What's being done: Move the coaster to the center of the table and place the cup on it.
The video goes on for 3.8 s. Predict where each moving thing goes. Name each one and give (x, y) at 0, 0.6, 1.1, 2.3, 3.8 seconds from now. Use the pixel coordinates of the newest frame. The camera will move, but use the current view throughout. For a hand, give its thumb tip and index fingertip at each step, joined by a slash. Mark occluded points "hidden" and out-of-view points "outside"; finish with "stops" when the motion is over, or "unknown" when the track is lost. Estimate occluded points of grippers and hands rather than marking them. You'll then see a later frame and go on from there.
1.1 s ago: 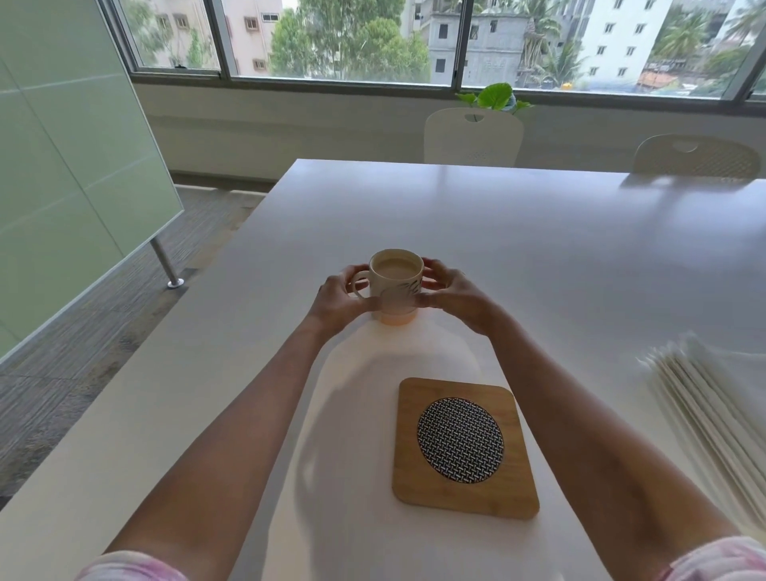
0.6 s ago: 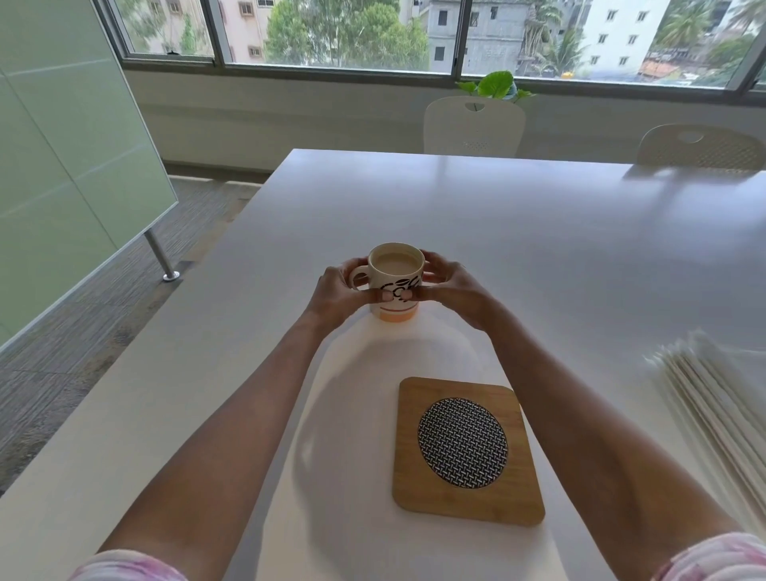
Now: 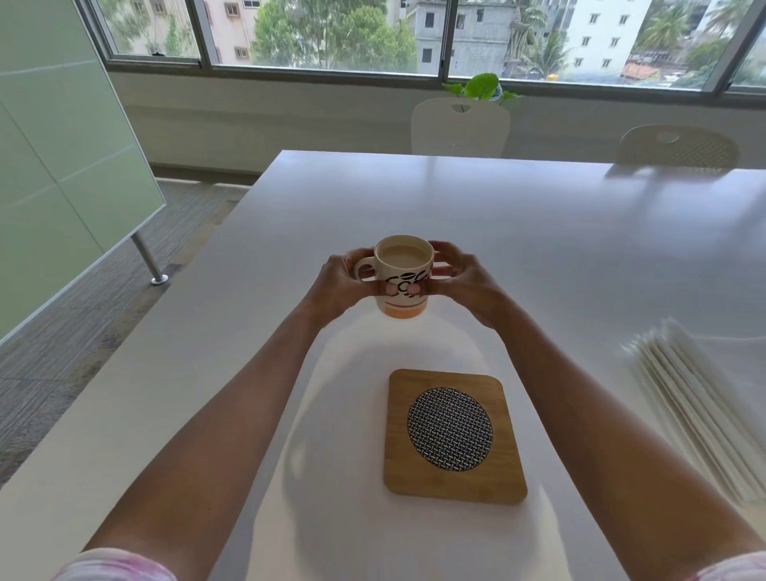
cream coffee mug with orange base: (403, 277) (445, 317) (459, 363) (459, 406) (462, 414)
left hand: (393, 292)/(388, 258) (426, 336)/(428, 295) (438, 386)/(443, 334) (436, 428)/(444, 369) (455, 411)/(438, 346)
right hand: (415, 290)/(420, 248) (457, 341)/(468, 287) (468, 396)/(483, 328) (463, 450)/(468, 358) (500, 401)/(488, 346)

